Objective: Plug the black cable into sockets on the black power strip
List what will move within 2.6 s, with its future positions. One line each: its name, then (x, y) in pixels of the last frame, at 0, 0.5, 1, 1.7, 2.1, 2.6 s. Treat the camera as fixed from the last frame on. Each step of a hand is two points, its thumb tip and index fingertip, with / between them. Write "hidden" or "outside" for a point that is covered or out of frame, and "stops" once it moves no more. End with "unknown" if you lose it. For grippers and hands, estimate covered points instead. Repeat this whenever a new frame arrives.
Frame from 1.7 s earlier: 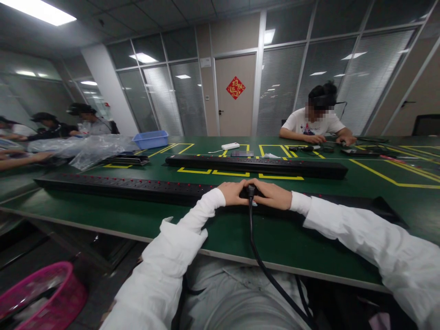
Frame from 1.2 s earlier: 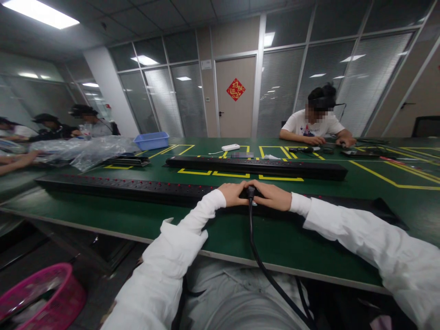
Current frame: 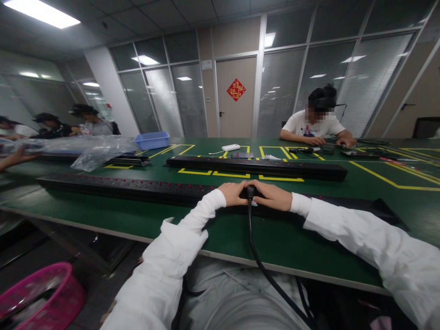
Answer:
black power cable with plug: (253, 247) (251, 248) (252, 248) (256, 250) (254, 247) (273, 250)
right hand: (254, 199)/(247, 187) (254, 200)/(246, 187) (255, 199)/(246, 188) (254, 196)/(247, 186) (255, 194)/(249, 184) (271, 194)/(262, 186)

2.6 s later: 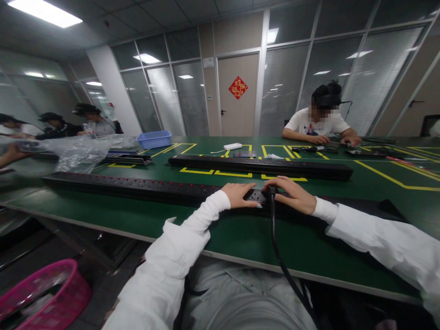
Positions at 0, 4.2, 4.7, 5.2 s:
black power cable with plug: (276, 250) (274, 244) (272, 247) (268, 247)
right hand: (274, 194)/(265, 185) (273, 199)/(264, 190) (271, 198)/(260, 188) (265, 197)/(258, 190)

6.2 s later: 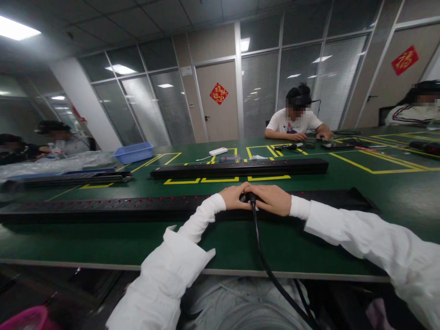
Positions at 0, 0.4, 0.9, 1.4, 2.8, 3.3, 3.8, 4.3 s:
black power cable with plug: (262, 255) (267, 258) (269, 256) stops

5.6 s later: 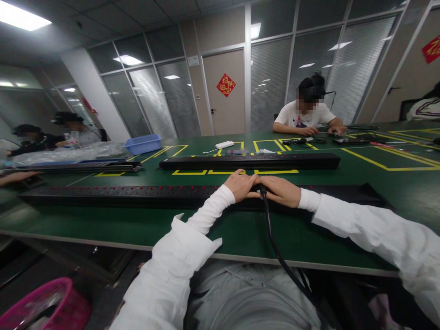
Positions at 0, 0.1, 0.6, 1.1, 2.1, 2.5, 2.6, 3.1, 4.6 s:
black power cable with plug: (275, 247) (274, 247) (279, 247) (277, 247) (295, 244) (289, 242) (288, 241) (290, 246) (264, 237)
long black power strip: (189, 196) (189, 196) (189, 196) (189, 196) (189, 196) (189, 196) (189, 196) (191, 197) (160, 194)
left hand: (263, 196)/(257, 181) (263, 196)/(257, 181) (265, 196)/(257, 180) (267, 199)/(257, 184) (269, 205)/(266, 179) (263, 206)/(260, 182) (259, 207)/(257, 183) (226, 205)/(229, 183) (208, 204)/(206, 182)
right hand: (262, 194)/(254, 187) (262, 193)/(254, 187) (263, 194)/(256, 187) (265, 194)/(257, 188) (278, 187)/(267, 180) (273, 190)/(265, 183) (274, 191)/(266, 184) (275, 203)/(266, 185) (255, 200)/(245, 188)

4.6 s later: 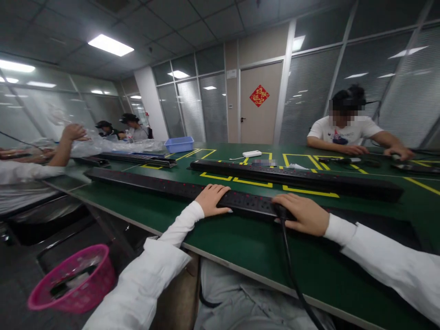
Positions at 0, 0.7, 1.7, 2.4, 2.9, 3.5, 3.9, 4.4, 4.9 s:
black power cable with plug: (289, 263) (285, 265) (292, 276) stops
long black power strip: (190, 192) (207, 195) (204, 197) stops
left hand: (231, 211)/(231, 189) (273, 213)/(278, 196) (277, 212)/(274, 198) (275, 215)/(273, 200) (276, 216)/(268, 203) (275, 215)/(274, 200) stops
right hand: (282, 219)/(272, 203) (278, 210)/(271, 198) stops

